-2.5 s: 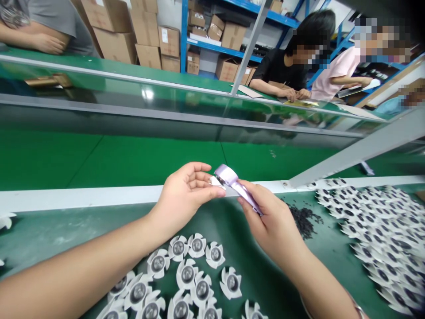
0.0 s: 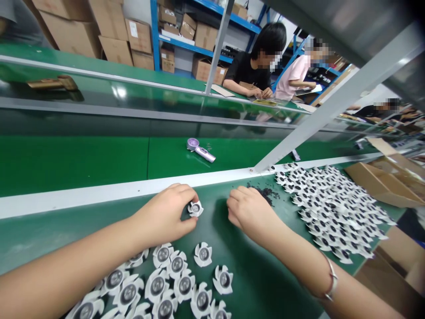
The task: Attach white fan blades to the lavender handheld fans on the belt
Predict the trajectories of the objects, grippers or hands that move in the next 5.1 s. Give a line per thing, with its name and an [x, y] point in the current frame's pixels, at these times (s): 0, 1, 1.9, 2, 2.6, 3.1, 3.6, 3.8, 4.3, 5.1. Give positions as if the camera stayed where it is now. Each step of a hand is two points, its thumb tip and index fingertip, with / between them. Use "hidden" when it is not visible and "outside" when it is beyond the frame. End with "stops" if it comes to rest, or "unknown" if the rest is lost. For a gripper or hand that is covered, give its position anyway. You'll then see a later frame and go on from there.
lavender handheld fan: [296, 156] [296, 156] [296, 156] [296, 156] [296, 156] [296, 156] [296, 156] [296, 156] [245, 144] [207, 180]
white fan blade: [195, 208] [195, 200] [299, 199] [297, 200] hidden hidden hidden hidden hidden hidden
white fan blade: [203, 253] [203, 253] [204, 253] [204, 253] [203, 226] [201, 220] [201, 220] [201, 215] [194, 191] [199, 187]
left hand: [195, 216]/[198, 208] [197, 208]/[198, 202] [203, 257]/[214, 248] [203, 262]/[216, 254] [202, 237]/[208, 215] [202, 229]/[204, 219] [201, 229]/[204, 219] [200, 222]/[204, 212] [199, 200]/[193, 190] [203, 192]/[191, 190]
right hand: [231, 208]/[232, 214] [209, 212]/[197, 200] [295, 205]/[294, 194] [292, 203]/[290, 197] [284, 194]/[284, 199] [205, 219]/[204, 223] [206, 220]/[205, 224] [211, 224]/[202, 220] [232, 141]/[237, 136] [212, 193]/[206, 181]

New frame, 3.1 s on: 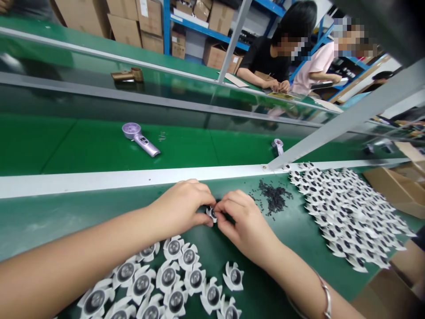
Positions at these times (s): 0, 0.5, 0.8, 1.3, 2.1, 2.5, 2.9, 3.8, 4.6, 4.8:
lavender handheld fan: [278, 147] [278, 147] [278, 147] [261, 138] [227, 175] [228, 175] [226, 177] [223, 145] [211, 152] [211, 152]
white fan blade: [211, 214] [211, 213] [211, 208] [207, 184] [212, 180] [215, 183] [213, 183] hidden hidden hidden
white fan blade: hidden hidden hidden hidden [184, 211] [184, 211] [184, 211] [194, 215] [216, 209] [215, 210]
left hand: [213, 223]/[215, 212] [212, 222]/[215, 213] [211, 215]/[215, 206] [213, 193]/[206, 182] [219, 185]/[205, 182] [216, 190]/[206, 186] [216, 186]/[206, 175] [197, 214]/[190, 214] [221, 210]/[219, 206] [220, 210]/[218, 206]
right hand: [217, 213]/[216, 217] [218, 214]/[216, 218] [224, 219]/[214, 214] [246, 133]/[251, 129] [225, 187]/[220, 174] [229, 186]/[223, 173] [228, 190]/[226, 188] [225, 147]/[225, 138] [257, 215]/[252, 215] [258, 212]/[254, 214]

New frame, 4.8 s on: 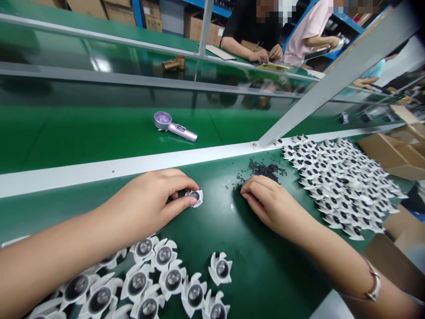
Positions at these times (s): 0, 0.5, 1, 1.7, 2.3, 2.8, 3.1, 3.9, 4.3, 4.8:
white fan blade: [220, 268] [220, 268] [220, 268] [220, 268] [204, 230] [202, 229] [203, 232] [283, 215] [304, 186] hidden
left hand: [198, 197]/[198, 192] [189, 205]/[197, 182] [186, 207]/[196, 187] [219, 306]/[230, 279] [200, 240]/[210, 212] [202, 238]/[219, 189] [208, 240]/[223, 193] unknown
right hand: [246, 193]/[243, 197] [203, 198]/[202, 205] [195, 205]/[201, 213] [247, 201]/[242, 199] [220, 228]/[221, 237] [213, 237]/[207, 240] [226, 245]/[212, 230] [282, 250]/[280, 215] [297, 198]/[298, 176] [242, 197]/[237, 199]

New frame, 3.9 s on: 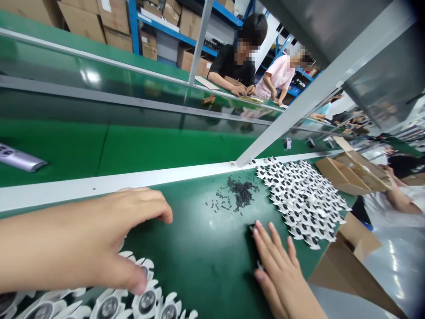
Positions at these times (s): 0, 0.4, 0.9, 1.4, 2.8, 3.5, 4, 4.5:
white fan blade: hidden hidden [173, 216] [177, 214] [227, 235] hidden hidden hidden
white fan blade: [255, 229] [271, 202] hidden hidden hidden hidden hidden hidden
white fan blade: hidden hidden hidden hidden [106, 250] [160, 205] [161, 209] [160, 210]
right hand: [255, 264]/[252, 230] [266, 213]/[267, 194] [220, 213]/[216, 215] [200, 212]/[197, 218] [236, 247]/[229, 231] [210, 213]/[207, 212] [175, 207]/[170, 212] [168, 209]/[166, 210]

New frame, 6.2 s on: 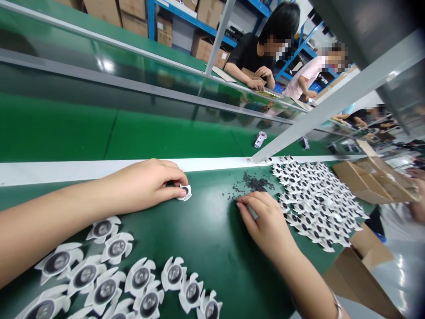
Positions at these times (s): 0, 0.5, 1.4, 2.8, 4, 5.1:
lavender handheld fan: [260, 139] [260, 139] [260, 139] [197, 154] [194, 162] [187, 165]
white fan blade: [184, 191] [185, 190] [183, 191] [183, 161] [180, 166] [170, 165]
left hand: [187, 192]/[187, 192] [183, 201]/[187, 191] [181, 199]/[186, 191] [192, 178]/[176, 162] [191, 182]/[172, 164] [190, 175]/[181, 169]
right hand: [241, 204]/[237, 204] [232, 198]/[231, 202] [189, 205]/[187, 206] [203, 170]/[203, 163] [202, 176]/[200, 173] [202, 178]/[199, 179]

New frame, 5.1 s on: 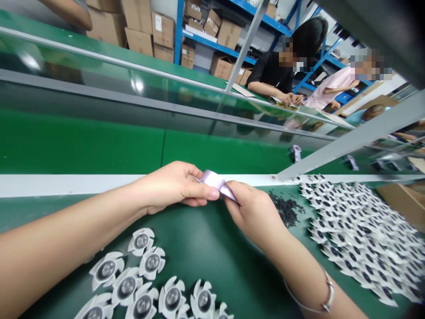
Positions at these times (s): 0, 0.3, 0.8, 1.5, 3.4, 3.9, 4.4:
lavender handheld fan: [220, 185] [224, 173] [142, 135] stops
lavender handheld fan: [296, 153] [296, 153] [296, 153] [296, 153] [239, 144] [235, 173] [234, 174]
white fan blade: [141, 240] [141, 240] [178, 219] [207, 208] [206, 175] [212, 166] [213, 165]
left hand: [223, 196]/[210, 186] [212, 193]/[201, 172] [186, 222]/[182, 211] [204, 218]/[206, 209] [218, 192]/[215, 169] [222, 176]/[210, 158] [225, 175]/[209, 165]
right hand: [229, 196]/[226, 197] [226, 179]/[227, 179] [248, 165]/[245, 162] [254, 213]/[254, 219] [239, 157]/[237, 154] [232, 193]/[232, 178] [233, 192]/[228, 179]

